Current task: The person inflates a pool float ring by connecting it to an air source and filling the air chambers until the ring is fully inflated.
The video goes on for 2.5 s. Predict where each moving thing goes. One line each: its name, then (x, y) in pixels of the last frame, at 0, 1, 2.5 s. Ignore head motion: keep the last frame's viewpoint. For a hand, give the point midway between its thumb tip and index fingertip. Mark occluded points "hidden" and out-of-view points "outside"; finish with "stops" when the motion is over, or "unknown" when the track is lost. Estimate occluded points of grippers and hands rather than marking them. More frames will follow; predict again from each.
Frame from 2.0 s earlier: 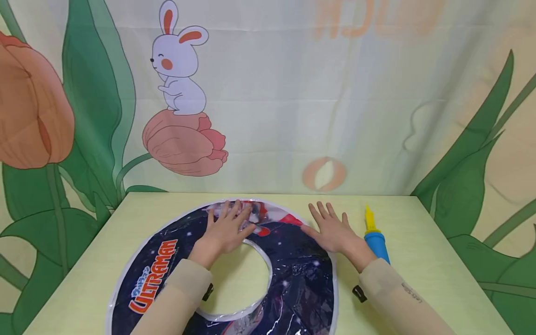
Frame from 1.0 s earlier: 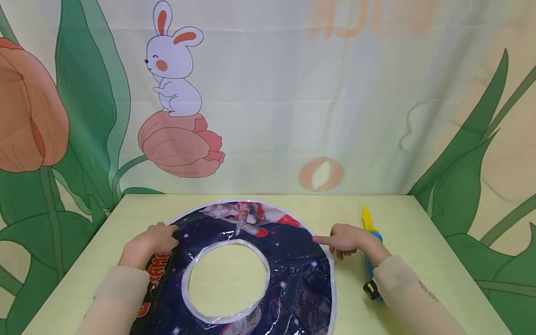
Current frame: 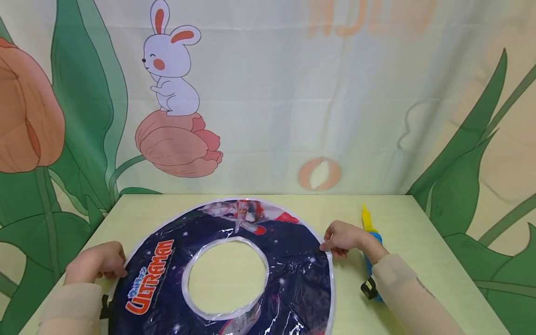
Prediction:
navy and white inflatable swim ring: (278, 287) (278, 278) (235, 273)
right hand: (313, 241) (308, 226) (310, 205)

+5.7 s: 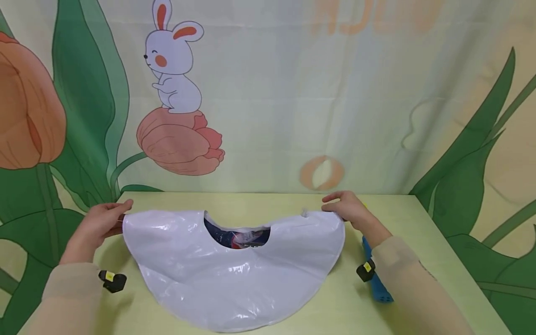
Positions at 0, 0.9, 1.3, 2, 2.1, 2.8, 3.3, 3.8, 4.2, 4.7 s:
left hand: (141, 202) (149, 224) (149, 213) (138, 210) (140, 212) (148, 216) (154, 206) (153, 207) (150, 214) (145, 226)
right hand: (311, 200) (310, 220) (311, 209) (315, 200) (315, 203) (303, 207) (303, 204) (302, 205) (304, 211) (311, 226)

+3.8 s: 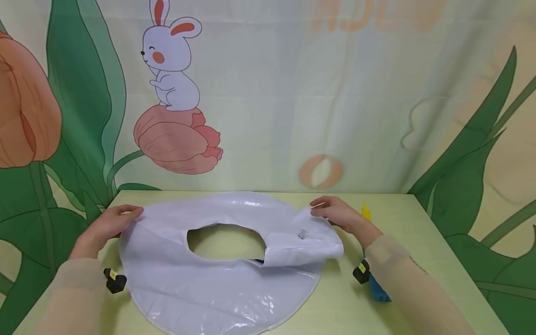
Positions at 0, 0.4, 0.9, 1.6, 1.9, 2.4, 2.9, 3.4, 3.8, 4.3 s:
navy and white inflatable swim ring: (228, 271) (227, 270) (227, 271) (223, 281) (222, 283) (226, 295) (225, 300) (226, 301) (227, 301) (223, 299)
left hand: (150, 206) (148, 213) (142, 225) (145, 227) (148, 225) (179, 233) (182, 234) (241, 231) (270, 244) (267, 250)
right hand: (301, 204) (303, 210) (309, 225) (305, 233) (303, 234) (304, 238) (296, 240) (293, 242) (290, 246) (282, 248)

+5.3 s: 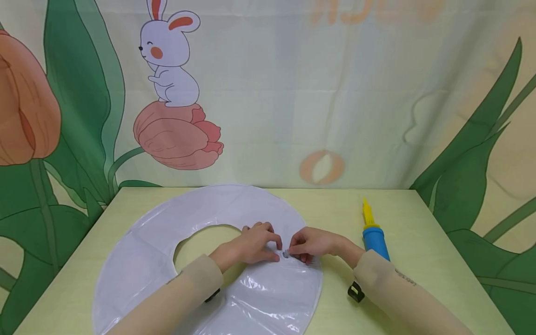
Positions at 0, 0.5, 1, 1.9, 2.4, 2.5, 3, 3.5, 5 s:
blue hand pump with yellow nozzle: (376, 246) (376, 246) (376, 246) (376, 246) (376, 246) (376, 246) (376, 246) (373, 256) (349, 226)
left hand: (273, 245) (275, 243) (275, 242) (275, 243) (276, 240) (278, 240) (285, 242) (281, 242) (261, 240)
right hand: (283, 245) (284, 244) (284, 243) (286, 241) (306, 231) (313, 229) (346, 217) (348, 226) (333, 217)

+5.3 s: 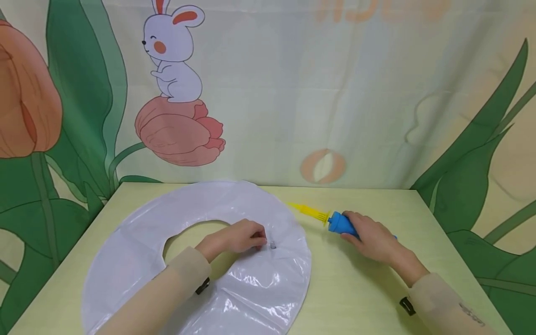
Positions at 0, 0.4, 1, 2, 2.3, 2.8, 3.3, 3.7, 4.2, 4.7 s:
navy and white inflatable swim ring: (219, 289) (219, 290) (220, 290) (228, 289) (232, 290) (231, 289) (229, 288) (225, 286) (221, 285) (218, 283)
blue hand pump with yellow nozzle: (350, 225) (344, 237) (340, 240) (345, 233) (346, 235) (346, 236) (342, 235) (333, 235) (331, 238) (322, 242)
left hand: (259, 235) (259, 235) (261, 236) (269, 236) (270, 238) (267, 236) (268, 239) (264, 236) (262, 234) (258, 230)
right hand: (328, 218) (322, 228) (320, 232) (323, 229) (324, 229) (324, 229) (321, 231) (314, 231) (309, 232) (305, 234)

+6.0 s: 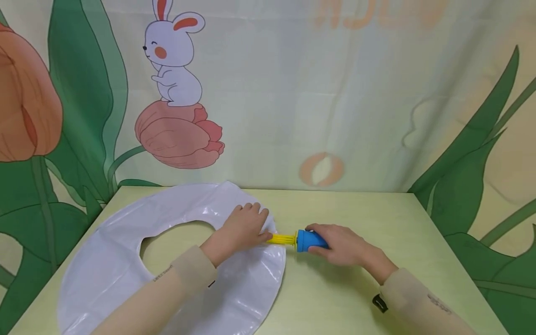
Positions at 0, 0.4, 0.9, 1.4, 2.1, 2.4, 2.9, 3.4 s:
navy and white inflatable swim ring: (217, 287) (217, 296) (219, 304) (215, 303) (210, 295) (211, 298) (217, 297) (213, 297)
blue hand pump with yellow nozzle: (312, 241) (308, 239) (303, 240) (306, 237) (331, 228) (324, 232) (302, 228) (327, 225)
left hand: (262, 224) (276, 230) (276, 232) (274, 232) (267, 227) (269, 227) (275, 224) (269, 224)
right hand: (297, 232) (293, 230) (290, 231) (295, 232) (322, 220) (314, 226) (293, 223) (319, 220)

